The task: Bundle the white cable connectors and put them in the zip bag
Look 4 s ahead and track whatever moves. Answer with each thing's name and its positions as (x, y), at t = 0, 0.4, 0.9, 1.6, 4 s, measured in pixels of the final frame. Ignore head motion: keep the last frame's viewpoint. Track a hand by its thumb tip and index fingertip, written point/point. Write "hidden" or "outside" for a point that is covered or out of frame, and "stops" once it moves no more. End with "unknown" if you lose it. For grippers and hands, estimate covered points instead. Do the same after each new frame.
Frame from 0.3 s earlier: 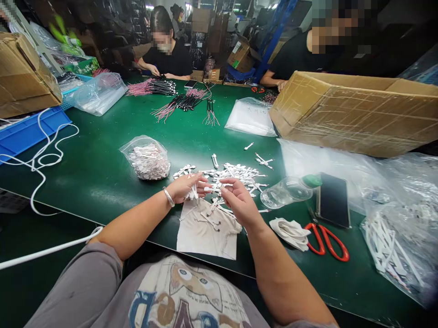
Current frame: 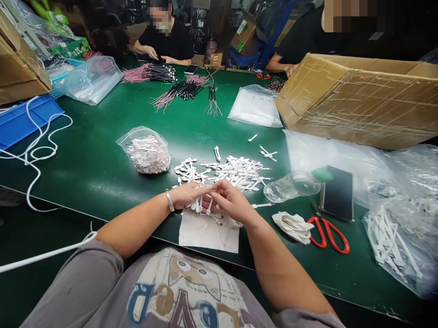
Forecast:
bundle of white cable connectors: (198, 204) (203, 188) (204, 190) (206, 201) (197, 177)
left hand: (214, 187)/(216, 199) (217, 189)/(211, 191) (211, 190)/(216, 186) (216, 200)/(222, 194) (204, 172)/(207, 176)
right hand: (210, 194)/(213, 191) (226, 177)/(222, 176) (212, 192)/(208, 187) (207, 203)/(209, 200) outside/(192, 324)

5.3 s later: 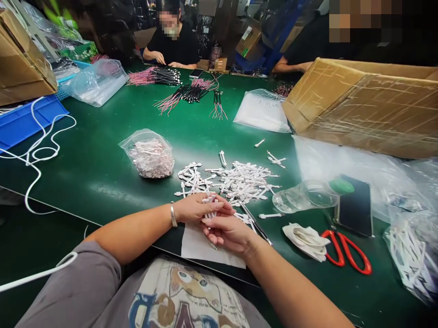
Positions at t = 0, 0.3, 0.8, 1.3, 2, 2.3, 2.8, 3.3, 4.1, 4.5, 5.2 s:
bundle of white cable connectors: (210, 207) (211, 204) (216, 201) (215, 201) (213, 201) (216, 201) (214, 199) (216, 198) (212, 202) (209, 203) (212, 200)
left hand: (224, 205)/(232, 209) (225, 206)/(231, 200) (219, 195)/(223, 195) (217, 190)/(212, 189) (213, 180)/(211, 190) (219, 189)/(220, 193) (217, 190)/(216, 200) (218, 192)/(218, 197) (221, 197)/(221, 188) (216, 190)/(214, 191) (222, 203)/(224, 191)
right hand: (203, 220)/(203, 223) (202, 216)/(200, 219) (209, 204)/(207, 212) (210, 203)/(206, 207) (209, 205)/(205, 208) (215, 199)/(211, 202) (216, 196)/(210, 196) (212, 201)/(208, 205) (207, 208)/(205, 216) (206, 209)/(207, 215) (207, 208)/(205, 218)

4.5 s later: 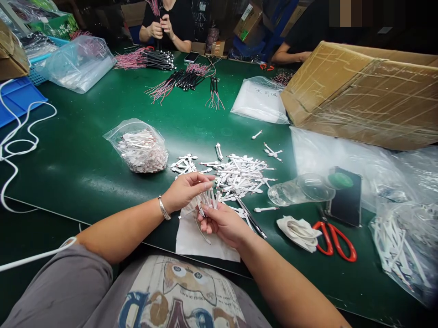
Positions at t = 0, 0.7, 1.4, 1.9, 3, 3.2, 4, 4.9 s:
bundle of white cable connectors: (205, 200) (207, 196) (199, 190) (200, 193) stops
left hand: (212, 186)/(210, 187) (218, 199)/(220, 186) (204, 177)/(207, 178) (207, 179)/(208, 179) (207, 179)/(209, 177) (206, 179)/(209, 178) (208, 180)/(214, 182) (206, 177)/(214, 178)
right hand: (201, 205)/(202, 211) (202, 205)/(200, 215) (210, 194)/(209, 204) (214, 189)/(209, 195) (203, 201)/(204, 202) (203, 201)/(205, 206) (207, 197)/(209, 202) (202, 201)/(205, 210)

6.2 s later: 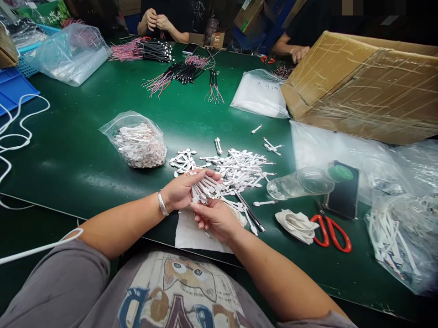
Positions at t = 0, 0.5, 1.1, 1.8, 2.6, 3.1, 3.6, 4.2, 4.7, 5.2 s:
right hand: (192, 204)/(195, 209) (192, 205)/(195, 213) (199, 202)/(202, 207) (215, 183)/(214, 193) (215, 185)/(214, 193) (209, 190)/(209, 194) (218, 184)/(221, 188) (205, 192)/(207, 195) (204, 192)/(207, 196) (208, 190)/(212, 196)

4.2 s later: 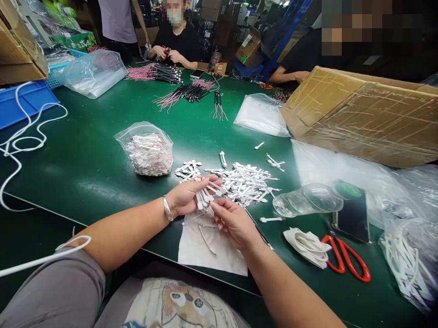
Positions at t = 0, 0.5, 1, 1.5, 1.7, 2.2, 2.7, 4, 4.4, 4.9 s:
bundle of white cable connectors: (207, 195) (208, 196) (209, 198) (207, 197) (207, 197) (221, 223) (225, 214) (216, 208) (224, 203) (224, 203)
left hand: (209, 180)/(216, 178) (212, 183)/(218, 181) (212, 182)/(218, 181) (209, 181)/(217, 178) (210, 181)/(217, 180) (228, 237)/(246, 203) (228, 253)/(241, 195) (229, 220)/(224, 223) (225, 201)/(217, 203) (222, 196)/(215, 203)
right hand: (211, 203)/(212, 207) (210, 203)/(212, 207) (214, 200)/(217, 208) (209, 205)/(212, 214) (211, 204)/(213, 218) (231, 206)/(204, 210) (208, 218)/(203, 215) (204, 224)/(199, 226) (213, 206)/(204, 212) (215, 203)/(209, 205)

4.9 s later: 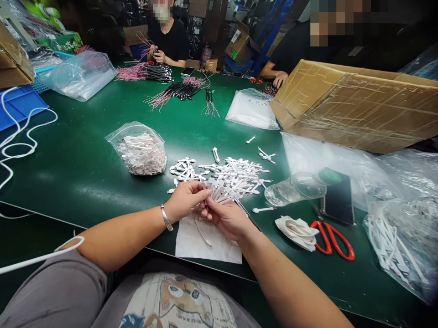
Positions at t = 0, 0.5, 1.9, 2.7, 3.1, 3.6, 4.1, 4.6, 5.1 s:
bundle of white cable connectors: (217, 196) (217, 197) (207, 198) (215, 194) (215, 194) stops
left hand: (214, 190)/(208, 197) (215, 192)/(208, 195) (221, 205)/(214, 216) (215, 191)/(208, 197) (212, 190)/(207, 190) (212, 190)/(206, 190) (213, 186)/(211, 196) (211, 184)/(205, 199) (212, 186)/(205, 202)
right hand: (208, 197)/(203, 199) (208, 198)/(203, 202) (199, 211)/(197, 220) (206, 198)/(203, 200) (207, 196)/(203, 200) (208, 195)/(202, 196) (207, 195)/(202, 202) stops

